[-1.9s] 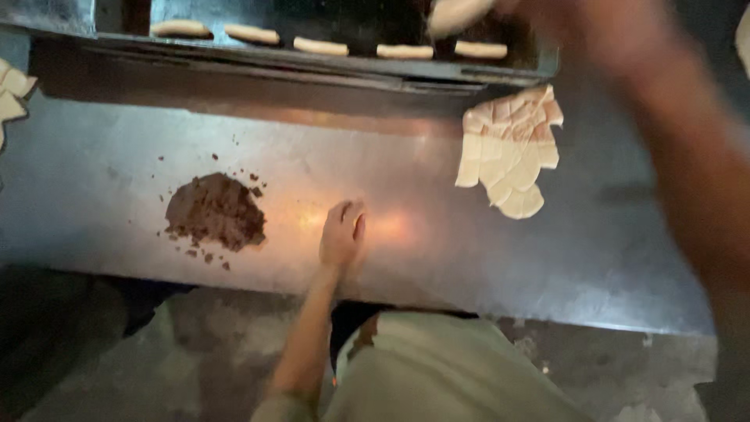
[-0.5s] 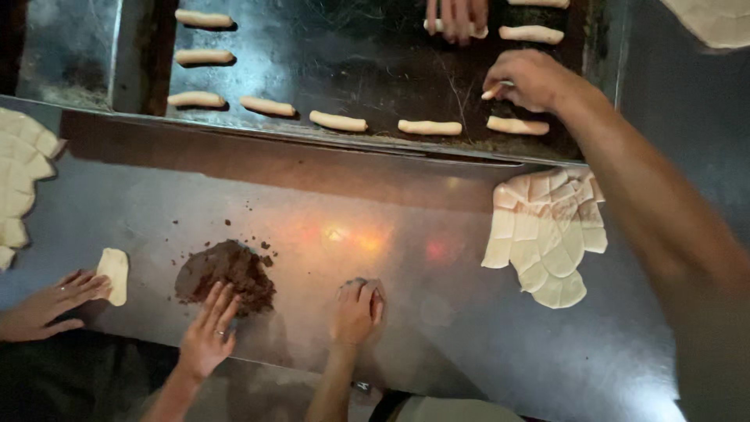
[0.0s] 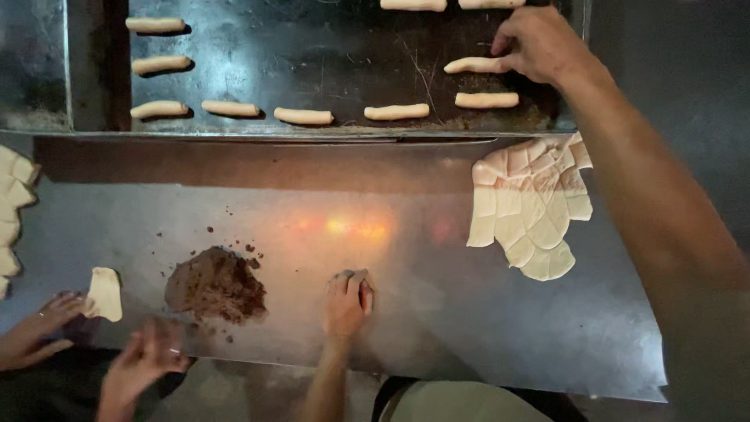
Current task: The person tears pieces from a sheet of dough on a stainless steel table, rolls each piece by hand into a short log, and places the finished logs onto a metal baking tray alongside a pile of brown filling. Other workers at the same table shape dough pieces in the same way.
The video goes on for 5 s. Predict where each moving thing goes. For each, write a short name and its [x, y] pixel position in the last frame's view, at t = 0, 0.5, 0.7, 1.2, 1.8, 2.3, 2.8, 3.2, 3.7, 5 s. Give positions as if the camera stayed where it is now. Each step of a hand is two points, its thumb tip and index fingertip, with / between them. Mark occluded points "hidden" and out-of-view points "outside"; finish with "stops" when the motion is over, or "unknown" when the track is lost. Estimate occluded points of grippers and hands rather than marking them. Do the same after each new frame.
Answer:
pale dough piece: hidden hidden hidden hidden [389, 269] [381, 312] [369, 322] [334, 297] [349, 337] [418, 296]
left hand: [367, 285]/[363, 271] [365, 284]/[361, 271] [365, 284]/[363, 269] [367, 267]/[365, 255] [385, 229]/[411, 206] [380, 284]/[382, 263] [381, 283]/[381, 271] [352, 253]/[365, 249] [323, 280]/[356, 279] [451, 310]/[434, 277]
right hand: [500, 67]/[499, 47] [528, 78]/[537, 63] [589, 211]/[600, 222] [648, 282]/[666, 265] [409, 238]/[406, 228] [388, 261]/[387, 261] [386, 247]/[387, 266] [357, 227]/[366, 253] [383, 266]/[360, 279] [420, 287]/[408, 255]

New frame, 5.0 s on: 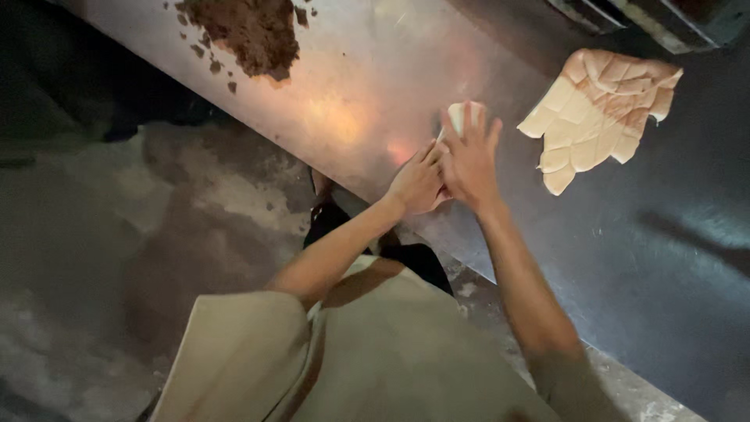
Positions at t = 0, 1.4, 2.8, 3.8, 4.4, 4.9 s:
pale dough piece: [457, 147] [448, 130] [469, 138] stops
small lump of brown filling: hidden [326, 74] [463, 123] [463, 119] [463, 121] hidden
left hand: [454, 192]/[455, 156] [303, 133]/[313, 129] [460, 128]/[464, 113] [463, 127]/[470, 114] [472, 118]/[470, 94] [455, 123]/[463, 115]
right hand: [445, 152]/[454, 115] [333, 77]/[332, 67] [461, 134]/[467, 113] [465, 134]/[471, 118] [466, 122]/[471, 111] [463, 134]/[472, 120]

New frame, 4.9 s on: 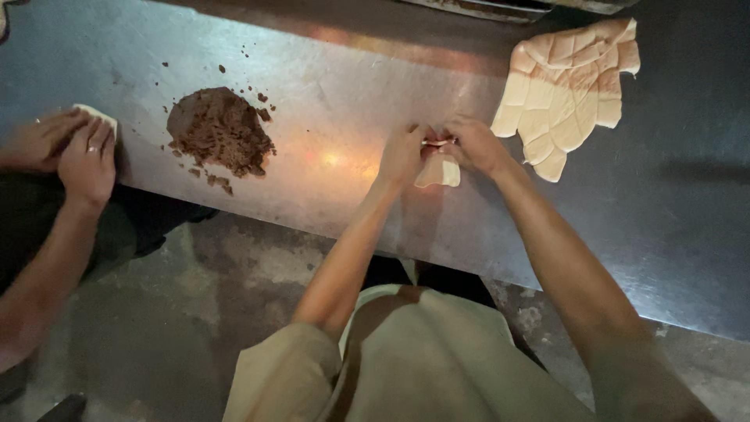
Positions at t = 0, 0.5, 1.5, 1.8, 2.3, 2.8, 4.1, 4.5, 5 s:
pale dough piece: [438, 162] [438, 164] [437, 162] [432, 155] [437, 156] [436, 164] [436, 185] [440, 190] [446, 161]
left hand: [429, 146]/[433, 136] [427, 167]/[436, 150] [422, 171]/[428, 147] [429, 174]/[433, 149] [423, 185]/[429, 160] [424, 192]/[431, 173] [423, 208]/[431, 192] [424, 201]/[431, 182] [389, 189]/[388, 161]
right hand: [442, 152]/[444, 137] [445, 161]/[440, 150] [452, 163]/[442, 145] [445, 170]/[439, 148] [443, 183]/[437, 164] [442, 188]/[438, 173] [446, 201]/[446, 193] [445, 200]/[447, 178] [442, 119]/[463, 81]

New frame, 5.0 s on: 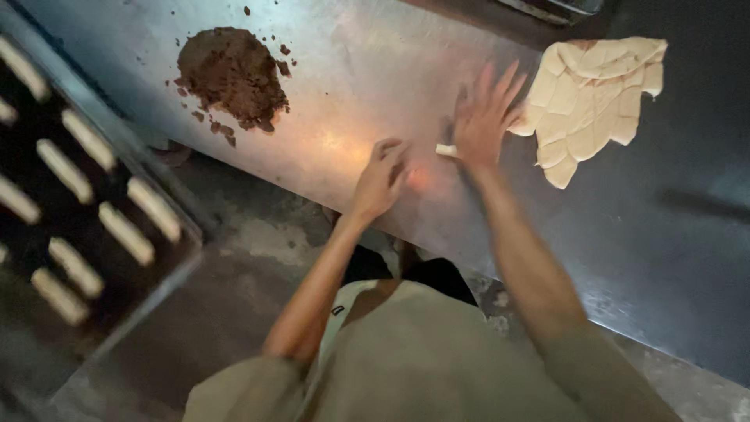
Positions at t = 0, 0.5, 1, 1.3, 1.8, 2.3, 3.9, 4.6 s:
pale dough piece: [462, 152] [458, 165] [456, 194] [453, 197] [448, 194] [457, 195] outside outside
left hand: [403, 169]/[408, 140] [351, 139]/[359, 126] [383, 159]/[394, 146] [428, 201]/[436, 173] [438, 200]/[442, 184] [439, 202]/[450, 184] [376, 146]/[377, 121] [377, 153]/[377, 128]
right hand: [466, 109]/[494, 75] [463, 119]/[490, 111] [461, 210]/[488, 201] [451, 212]/[477, 180] [450, 203]/[453, 187] [458, 206]/[467, 185] outside outside

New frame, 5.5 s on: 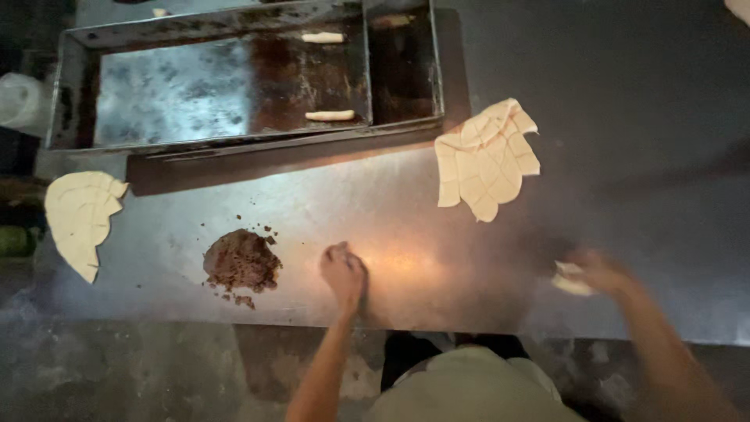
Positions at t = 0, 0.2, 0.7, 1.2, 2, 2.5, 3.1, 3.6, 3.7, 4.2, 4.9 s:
pale dough piece: [573, 279] [553, 265] [420, 225] [380, 230] [378, 221] [382, 241] [361, 267] [414, 230] [417, 228] [403, 228] [402, 233]
left hand: [358, 254]/[349, 241] [460, 250]/[462, 236] [412, 222]/[417, 220] [387, 233]/[386, 228] [351, 200]/[364, 224] [351, 218]/[368, 240] [360, 235]/[376, 248] [370, 252]/[378, 248] [394, 248]/[400, 241] [441, 283]/[425, 255] [354, 299]/[360, 286]
right hand: [551, 266]/[564, 251] [545, 259]/[544, 247] [421, 221]/[420, 219] [384, 205]/[391, 218] [386, 180]/[378, 210] [395, 196]/[387, 219] [387, 263]/[382, 252] [403, 289]/[417, 248] [408, 292]/[422, 251] [401, 245]/[397, 215] [295, 255]/[296, 249]

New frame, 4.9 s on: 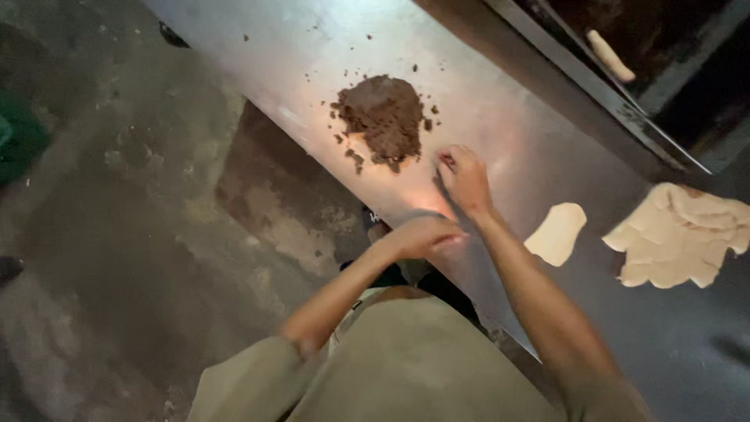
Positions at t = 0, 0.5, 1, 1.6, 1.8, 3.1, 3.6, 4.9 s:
small lump of brown filling: hidden [415, 145] [436, 133] [428, 137] [429, 140] [444, 137] [451, 126] [563, 221]
left hand: [454, 243]/[465, 236] [405, 222]/[416, 214] [403, 224]/[412, 217] [405, 220]/[413, 215] [405, 221]/[413, 215] [407, 218]/[414, 212] [407, 213]/[412, 210] [517, 228]/[532, 216]
right hand: [441, 159]/[444, 153] [411, 142]/[421, 134] [437, 137]/[441, 128] [427, 138]/[434, 129] [428, 142]/[433, 133] [436, 140]/[443, 128] [458, 118]/[454, 121] [554, 226]/[562, 216]

